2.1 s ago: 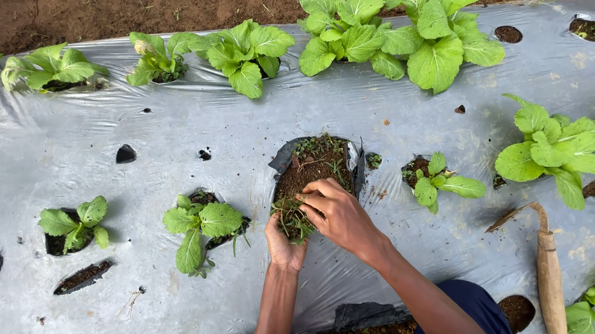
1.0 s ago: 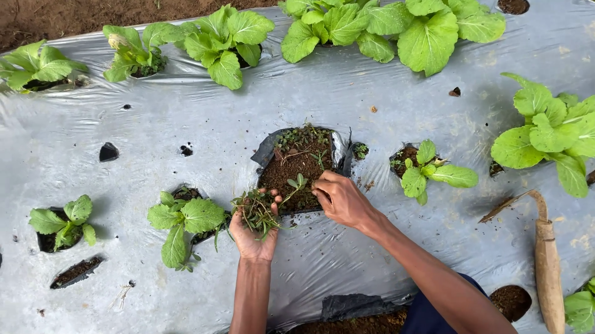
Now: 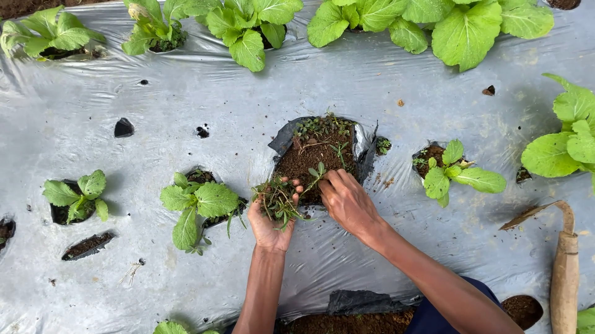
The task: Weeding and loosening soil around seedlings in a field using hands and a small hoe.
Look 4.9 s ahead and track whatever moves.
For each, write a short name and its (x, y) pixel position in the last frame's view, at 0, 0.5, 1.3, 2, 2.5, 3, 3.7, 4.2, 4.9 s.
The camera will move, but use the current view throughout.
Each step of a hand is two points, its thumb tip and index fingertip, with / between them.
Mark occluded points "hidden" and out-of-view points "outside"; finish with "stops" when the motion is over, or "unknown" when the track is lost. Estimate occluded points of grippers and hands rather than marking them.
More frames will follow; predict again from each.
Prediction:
bunch of green weeds: (277, 200) (277, 202) (291, 200) (278, 197) (286, 196) (295, 201) (286, 201) stops
left hand: (263, 192)/(285, 178) (263, 193)/(284, 179) (280, 189)/(300, 177) (265, 190)/(281, 176) (271, 187)/(288, 176) (282, 186)/(294, 181) (273, 189)/(285, 180) (274, 188)/(288, 180) (276, 188)/(291, 180)
right hand: (323, 194)/(323, 190) (323, 185)/(324, 182) (342, 170)/(345, 169) (352, 168)/(352, 157) (310, 194)/(306, 184) (324, 176)/(323, 168) (341, 184)/(344, 183) (347, 190)/(345, 182) (324, 193)/(334, 183)

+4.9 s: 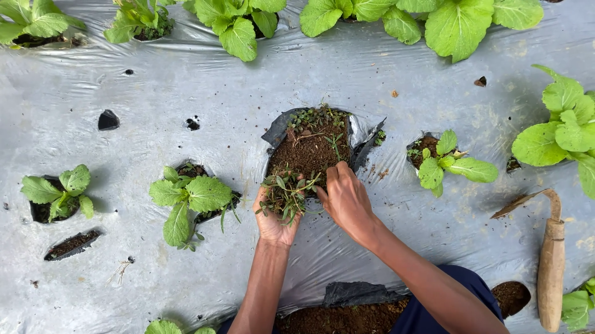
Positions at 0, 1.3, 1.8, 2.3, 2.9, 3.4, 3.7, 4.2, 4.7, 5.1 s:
right hand: (320, 186)/(330, 176) (314, 189)/(322, 195) (331, 174)/(336, 187) (300, 198)/(312, 203) (291, 205)/(300, 202) (320, 122)/(318, 100) (320, 123)/(317, 119) (318, 117)/(316, 116) (325, 117)/(320, 114) (333, 118)/(328, 113)

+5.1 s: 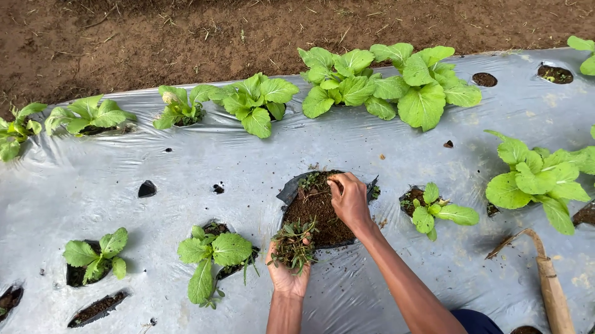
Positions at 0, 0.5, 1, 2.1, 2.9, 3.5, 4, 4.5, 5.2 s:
right hand: (334, 183)/(330, 179) (333, 185)/(332, 177) (338, 180)/(332, 182) (302, 252)/(295, 245) (313, 187)/(316, 180) (307, 184)/(307, 182) (312, 187)/(308, 186) (310, 240)/(311, 235) (305, 234)/(302, 236)

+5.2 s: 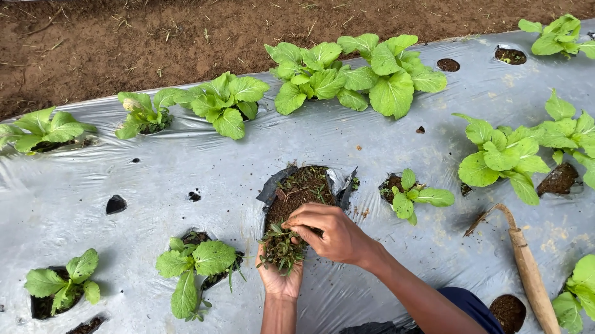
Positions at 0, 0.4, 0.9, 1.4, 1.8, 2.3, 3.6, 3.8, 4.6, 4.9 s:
bunch of green weeds: (282, 249) (281, 243) (282, 244) (283, 244) (282, 245) (283, 246) (487, 288) (528, 316) outside outside
left hand: (264, 237)/(273, 228) (263, 239)/(272, 231) (266, 238)/(276, 228) (266, 239)/(274, 230) (267, 238)/(275, 229) (266, 239)/(276, 233) (543, 304)/(551, 304) (589, 330)/outside outside outside
right hand: (289, 228)/(285, 231) (325, 181)/(324, 171) (321, 172)/(321, 173) (324, 167)/(324, 165) (318, 165)/(314, 177) (329, 165)/(328, 164) outside outside outside outside

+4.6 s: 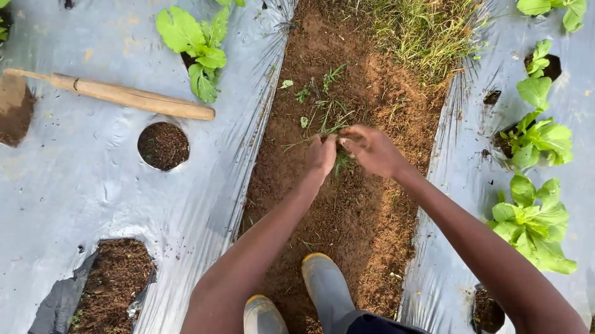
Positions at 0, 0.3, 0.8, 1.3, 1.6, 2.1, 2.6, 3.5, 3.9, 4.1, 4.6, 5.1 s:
bunch of green weeds: (340, 156) (327, 148) (327, 148) hidden hidden hidden hidden hidden hidden hidden hidden hidden
small wooden-handled hoe: (93, 88) (93, 88) (93, 88) (93, 93) (68, 127) outside outside outside outside outside outside outside
left hand: (334, 135)/(318, 137) (328, 146)/(319, 138) (263, 180)/(260, 171) (113, 250)/(110, 242) outside outside outside outside outside outside outside outside
right hand: (344, 146)/(340, 138) (346, 143)/(349, 147) (255, 128)/(253, 123) (144, 117)/(138, 92) (102, 163)/(106, 146) outside outside outside outside outside outside outside

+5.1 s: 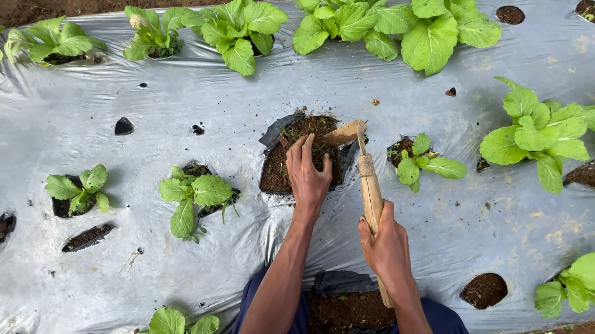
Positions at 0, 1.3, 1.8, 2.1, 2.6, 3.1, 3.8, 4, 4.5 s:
small wooden-handled hoe: (370, 183) (368, 167) (358, 158) (368, 160) (352, 161) (356, 169) (374, 205) (365, 205) (361, 197)
left hand: (325, 155)/(311, 135) (287, 174)/(281, 157) (278, 145)/(273, 129) (289, 141)/(284, 126) (286, 138)/(287, 139) (287, 141)/(289, 143) (302, 150)/(300, 137) (305, 152)/(300, 143) (320, 159)/(306, 142)
right hand: (361, 223)/(376, 211) (360, 203)/(366, 198) (348, 190)/(353, 186) (354, 193)/(358, 191) (345, 193)/(354, 189) (345, 204)/(354, 197) (359, 240)/(372, 234) (351, 238)/(365, 233) (344, 219)/(355, 226)

